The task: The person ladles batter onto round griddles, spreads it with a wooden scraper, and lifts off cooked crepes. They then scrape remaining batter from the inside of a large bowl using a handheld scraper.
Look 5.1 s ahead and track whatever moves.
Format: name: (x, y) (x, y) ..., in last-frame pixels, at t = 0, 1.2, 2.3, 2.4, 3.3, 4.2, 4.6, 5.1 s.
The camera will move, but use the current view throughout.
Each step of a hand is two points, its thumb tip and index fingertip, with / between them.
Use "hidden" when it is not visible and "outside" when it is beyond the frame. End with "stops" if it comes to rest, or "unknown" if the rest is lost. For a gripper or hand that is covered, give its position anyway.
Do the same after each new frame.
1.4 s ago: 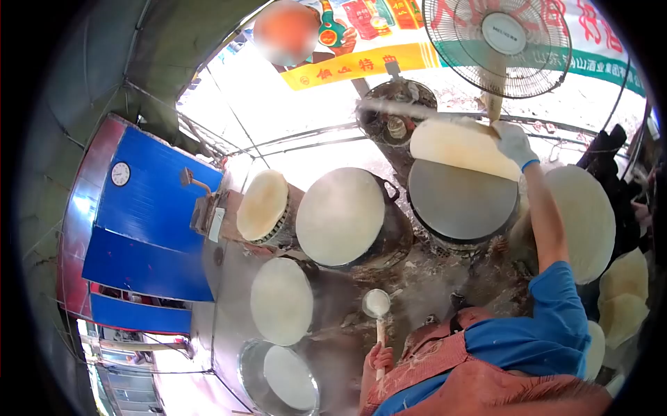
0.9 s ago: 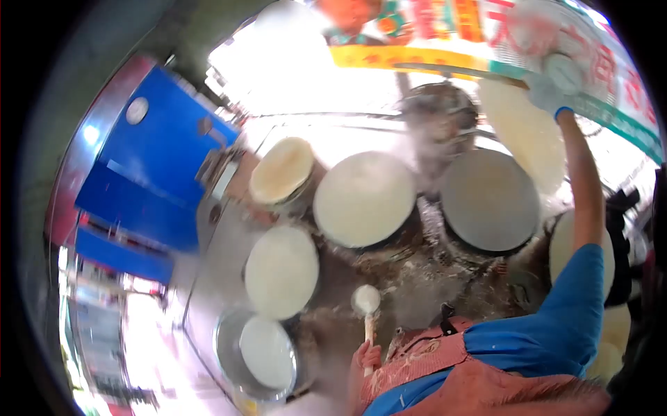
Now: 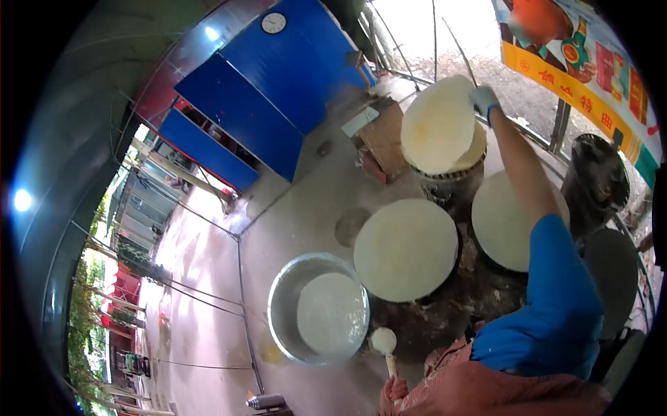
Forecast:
wooden-handled ladle: (389, 359) (317, 343) (196, 334) (168, 330) (433, 361) (624, 263) (588, 264) (568, 282)
long flat wooden scraper: hidden (344, 274) (275, 293) (244, 288) (475, 378) (623, 328) (634, 288) (626, 307)
thin round crepe: (438, 125) (443, 142) stops
left hand: (392, 376)/(397, 378) (326, 360)/(325, 352) (202, 348)/(202, 342) (182, 351)/(177, 337) (417, 367)/(423, 372) (609, 275)/(623, 260) (569, 282)/(581, 263) (548, 303)/(558, 283)
right hand: (470, 91)/(471, 97) (360, 268)/(366, 261) (314, 308)/(316, 294) (290, 307)/(293, 293) (491, 412)/(497, 406) (611, 349)/(612, 346) (621, 317)/(619, 319) (609, 334)/(608, 332)

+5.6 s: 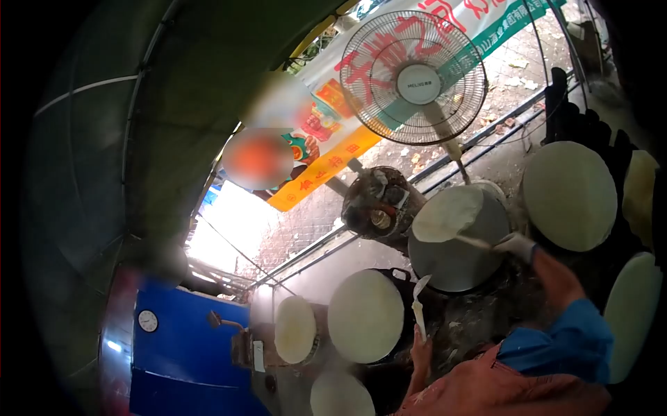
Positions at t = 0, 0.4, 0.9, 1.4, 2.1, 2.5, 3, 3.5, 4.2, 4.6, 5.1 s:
wooden-handled ladle: (419, 310) (416, 326) (422, 354) (421, 363) (418, 376) (397, 391) (376, 406) (409, 382) (432, 366) (415, 374) (409, 339)
long flat wooden scraper: (469, 240) (475, 230) (447, 205) (445, 230) (513, 257) (441, 303) (473, 296) (507, 253) (485, 251) (484, 269) (512, 232)
left hand: (430, 339)/(416, 326) (430, 351)/(415, 341) (444, 371)/(428, 365) (446, 382)/(429, 376) (430, 402)/(417, 390) outside/(398, 406) outside (407, 413)/outside (432, 393)/(429, 398) (415, 394)/(409, 404) (406, 358)/(402, 368)
right hand: (496, 250)/(496, 247) (505, 231)/(504, 229) (484, 213)/(483, 211) (473, 223)/(467, 218) (561, 237)/(562, 237) (468, 330)/(470, 323) (489, 319)/(494, 319) (518, 276)/(520, 276) (495, 258)/(496, 254) (499, 287)/(498, 284) (525, 245)/(528, 249)

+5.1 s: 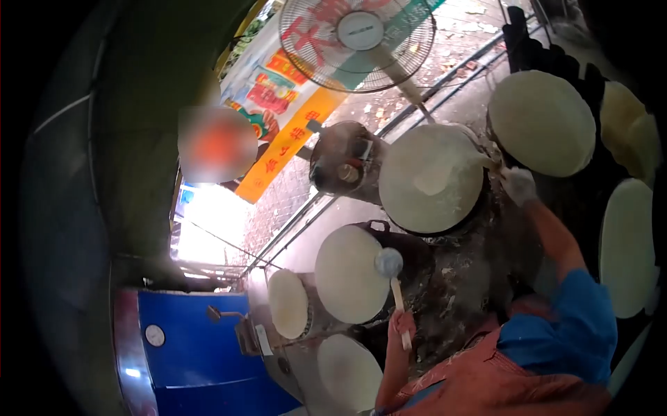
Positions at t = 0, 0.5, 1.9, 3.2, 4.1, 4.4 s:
wooden-handled ladle: (396, 289) (425, 221) (513, 129) (510, 257) (531, 258) (553, 267)
long flat wooden scraper: (484, 162) (464, 215) (551, 150) (590, 245) hidden hidden
left hand: (397, 311)/(395, 321) (433, 225)/(433, 235) (518, 137)/(514, 142) (490, 268)/(508, 270) (513, 266)/(501, 276) (538, 278)/(529, 290)
right hand: (500, 173)/(504, 177) (485, 235)/(489, 235) (567, 201)/(567, 197) (582, 305)/(590, 304) unknown

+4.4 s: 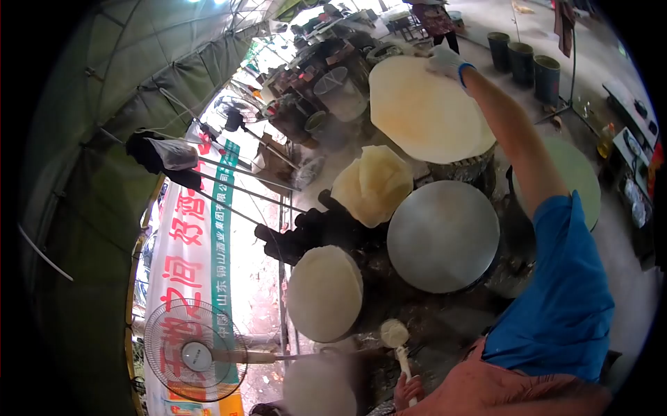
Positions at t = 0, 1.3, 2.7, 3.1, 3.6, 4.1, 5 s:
wooden-handled ladle: (401, 357) outside hidden hidden hidden (496, 356) (394, 229)
long flat wooden scraper: hidden (431, 182) hidden hidden hidden (531, 284) (480, 198)
thin round crepe: (429, 109) (456, 130) stops
left hand: (404, 371)/(406, 383) outside unknown
right hand: (428, 71)/(432, 71) (471, 199)/(471, 197) outside unknown

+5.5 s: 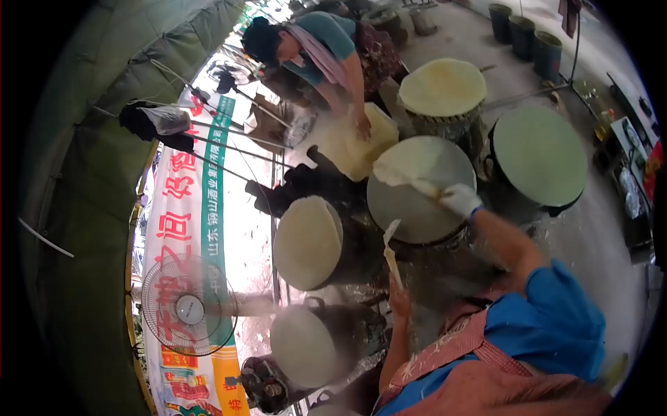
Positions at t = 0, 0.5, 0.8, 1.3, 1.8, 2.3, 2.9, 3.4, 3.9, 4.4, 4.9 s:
wooden-handled ladle: (392, 260) (394, 261) (395, 274) (404, 291) (402, 303) (403, 319) (412, 328) (399, 346) (401, 362) (409, 349) (438, 321)
long flat wooden scraper: (419, 185) (445, 162) (445, 153) (419, 183) (425, 197) (425, 194) (399, 195) (472, 207) (438, 254) (468, 215) (457, 172)
left hand: (407, 288)/(393, 274) (411, 290)/(395, 276) (417, 299)/(398, 289) (432, 308)/(413, 307) (433, 319)/(412, 320) (433, 331)/(412, 332) (441, 341)/(420, 340) (421, 363)/(405, 355) (418, 389)/(423, 387) (426, 373)/(430, 379) (439, 351)/(441, 359)
right hand: (445, 201)/(448, 195) (465, 179)/(462, 177) (463, 165)/(463, 168) (450, 180)/(449, 180) (461, 178)/(461, 180) (458, 164)/(455, 166) (434, 169)/(432, 171) (517, 236)/(516, 231) (459, 267)/(462, 262) (490, 233)/(492, 234) (481, 194)/(483, 195)

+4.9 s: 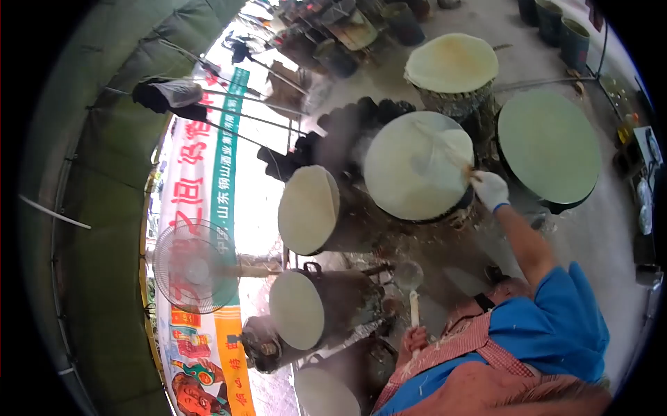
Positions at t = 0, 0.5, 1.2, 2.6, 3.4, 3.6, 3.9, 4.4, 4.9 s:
wooden-handled ladle: (414, 302) (410, 299) (384, 305) (372, 271) (359, 304) (361, 299) (355, 289) (363, 261) (373, 254)
long flat wooden scraper: (450, 152) (448, 131) (460, 140) (405, 212) (322, 249) (313, 247) (362, 198) (453, 107) (512, 48)
thin round crepe: (308, 209) (308, 209) (308, 209) (308, 209) (307, 212) (304, 211) (262, 183) (363, 50) (455, 67)
left hand: (410, 332)/(411, 340) (417, 327)/(416, 335) (386, 324)/(385, 332) (379, 294)/(390, 295) (364, 328)/(371, 325) (370, 324)/(374, 318) (359, 304)/(363, 308) (347, 242)/(352, 247) (358, 233)/(366, 238)
right hand: (473, 178)/(476, 179) (471, 165)/(471, 161) (475, 157)/(478, 158) (452, 233)/(452, 223) (330, 208)/(321, 208) (309, 201)/(304, 200) (239, 166)/(241, 163) (394, 41)/(393, 40) (491, 70)/(496, 73)

